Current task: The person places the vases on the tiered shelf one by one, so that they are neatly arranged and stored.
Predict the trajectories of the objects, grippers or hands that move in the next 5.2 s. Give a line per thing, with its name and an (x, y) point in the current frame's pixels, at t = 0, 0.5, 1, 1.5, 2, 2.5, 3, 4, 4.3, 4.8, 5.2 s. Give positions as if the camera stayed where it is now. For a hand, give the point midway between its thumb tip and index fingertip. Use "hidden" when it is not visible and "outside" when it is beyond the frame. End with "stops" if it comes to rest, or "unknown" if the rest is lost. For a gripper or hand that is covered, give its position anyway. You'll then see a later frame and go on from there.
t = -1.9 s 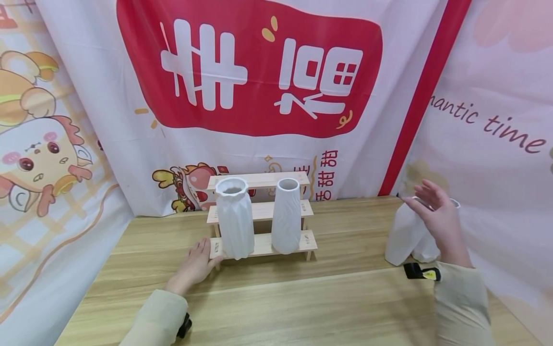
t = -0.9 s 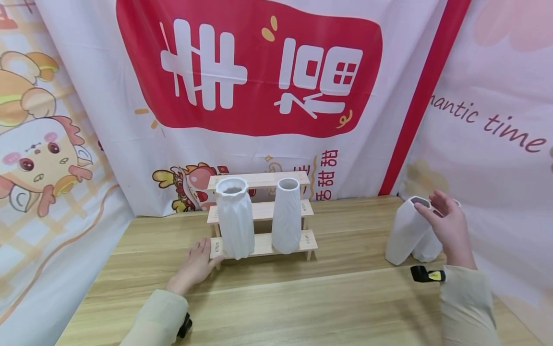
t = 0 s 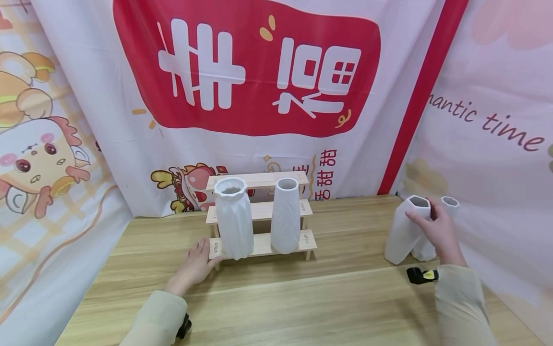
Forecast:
white faceted vase with pentagonal mouth: (404, 230) (405, 229) (405, 231) (403, 230) (398, 220) (389, 204) (374, 185) (342, 167) (335, 164) (318, 160) (307, 157)
right hand: (409, 205) (410, 205) (410, 205) (406, 205) (401, 194) (390, 176) (376, 158) (340, 139) (333, 136) (315, 131) (302, 127)

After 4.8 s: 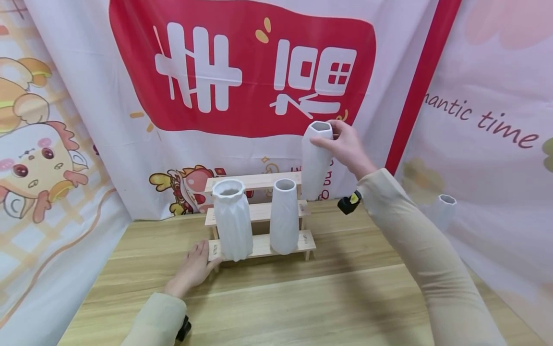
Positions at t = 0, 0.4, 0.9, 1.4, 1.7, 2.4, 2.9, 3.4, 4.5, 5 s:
white faceted vase with pentagonal mouth: (315, 161) (304, 158) (285, 155) (268, 158) (260, 162) (246, 169) (240, 172) (234, 172) (229, 173) (229, 173)
right hand: (311, 132) (299, 128) (279, 128) (262, 130) (252, 133) (237, 143) (232, 147) (226, 150) (220, 152) (221, 153)

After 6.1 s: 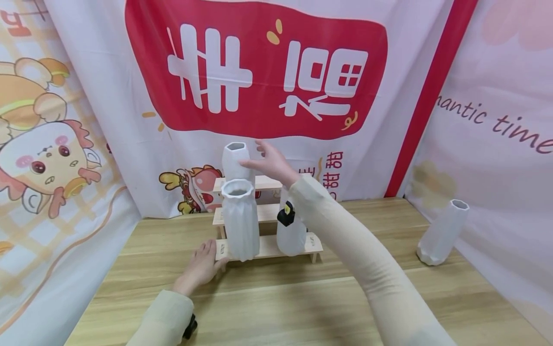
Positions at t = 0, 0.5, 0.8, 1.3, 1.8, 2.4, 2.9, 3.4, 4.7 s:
right hand: (243, 151) (263, 146) (276, 143) (299, 145) (320, 152) (342, 160) (366, 165) (386, 169) (435, 186)

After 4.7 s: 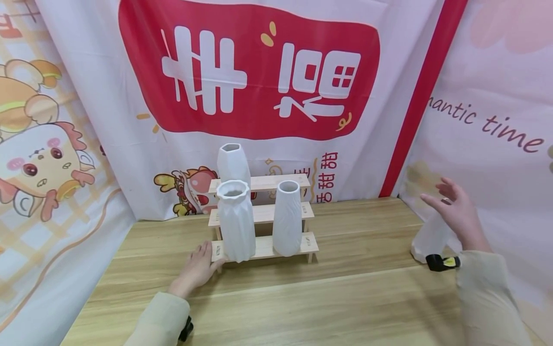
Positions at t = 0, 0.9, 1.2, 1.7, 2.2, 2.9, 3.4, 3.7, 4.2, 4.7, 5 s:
white tapered vase with narrow round mouth: (435, 234) (435, 234) (435, 234) (432, 232) (433, 231) (435, 232) (436, 228) (434, 224) (425, 217) (412, 208) (404, 205)
right hand: (427, 185) (447, 196) (448, 200) (445, 206) (439, 211) (438, 212) (438, 208) (436, 203) (426, 195) (413, 187) (405, 185)

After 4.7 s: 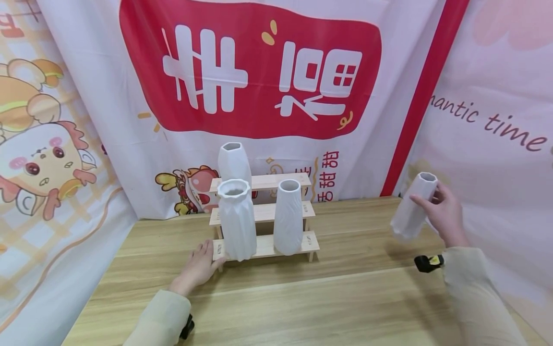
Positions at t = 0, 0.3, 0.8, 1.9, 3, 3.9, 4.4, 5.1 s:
white tapered vase with narrow round mouth: (413, 207) (405, 204) (391, 200) (360, 187) (323, 180) (301, 176) (294, 174) (285, 172)
right hand: (415, 186) (406, 184) (393, 178) (359, 165) (322, 158) (297, 157) (289, 159) (279, 158)

